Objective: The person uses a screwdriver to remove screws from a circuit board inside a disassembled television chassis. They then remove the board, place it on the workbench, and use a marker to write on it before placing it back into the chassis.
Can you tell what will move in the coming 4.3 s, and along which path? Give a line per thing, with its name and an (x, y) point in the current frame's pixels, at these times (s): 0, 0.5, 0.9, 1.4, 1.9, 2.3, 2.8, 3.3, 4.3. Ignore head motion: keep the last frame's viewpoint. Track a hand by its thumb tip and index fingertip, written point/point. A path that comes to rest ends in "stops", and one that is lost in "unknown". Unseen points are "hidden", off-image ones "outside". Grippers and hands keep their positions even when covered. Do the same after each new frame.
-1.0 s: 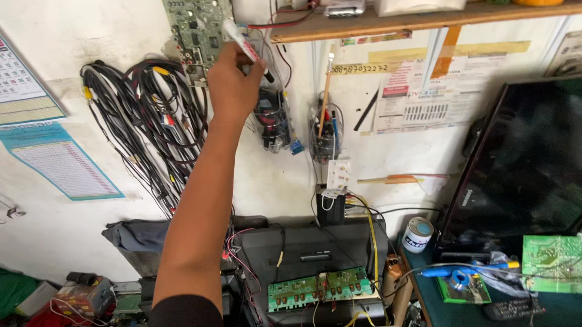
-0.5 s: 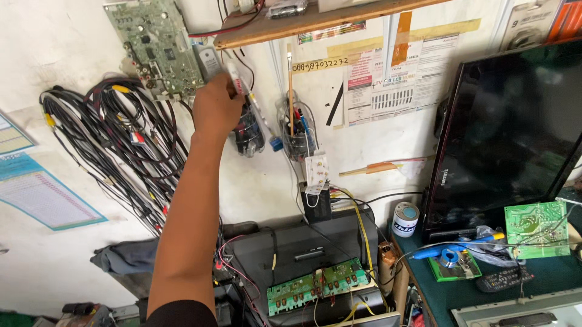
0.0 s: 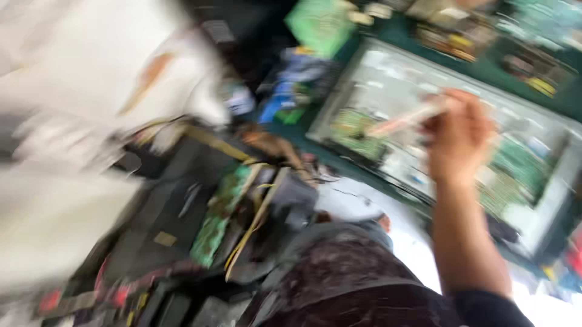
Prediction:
white marker pen: (411, 118) (418, 176) (422, 211) (528, 221) outside (498, 185) (555, 172) (514, 185) (516, 182)
black marker cap: (256, 188) (384, 187) (396, 213) (483, 218) (435, 180) (431, 179) (425, 177) (425, 182) (426, 182)
right hand: (458, 109)/(457, 103) (454, 172)/(453, 164) (450, 217)/(450, 208) (514, 216)/(502, 217) outside/(574, 199) (500, 189)/(492, 188) (544, 166)/(519, 158) (494, 185)/(497, 180) (493, 182)/(493, 178)

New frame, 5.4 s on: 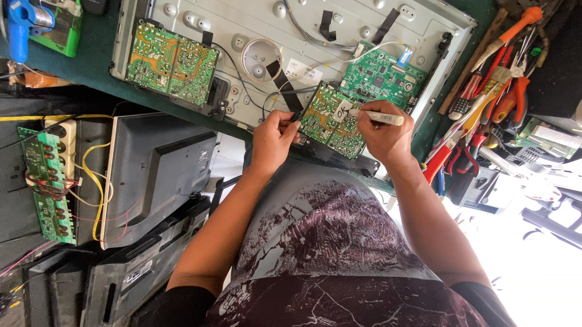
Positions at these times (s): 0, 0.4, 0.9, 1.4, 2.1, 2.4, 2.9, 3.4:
white marker pen: (380, 117) (398, 129) (383, 142) (376, 146) (434, 140) (415, 144) (444, 192) (395, 250)
black marker cap: (295, 116) (314, 128) (329, 141) (331, 148) (379, 167) (397, 173) hidden hidden
green and orange circuit board with white label: (334, 121) (334, 121) (334, 121) (334, 121) (331, 119) (344, 119) outside outside
left hand: (297, 127)/(293, 122) (314, 137)/(313, 126) (327, 150)/(329, 138) (332, 156)/(333, 146) (294, 127)/(290, 121) (305, 124)/(306, 120) outside outside
right hand: (362, 118)/(361, 115) (373, 126)/(377, 124) (360, 141)/(363, 137) (355, 151)/(355, 148) (417, 142)/(406, 135) (407, 144)/(396, 128) (442, 184)/(440, 168) (384, 237)/(385, 223)

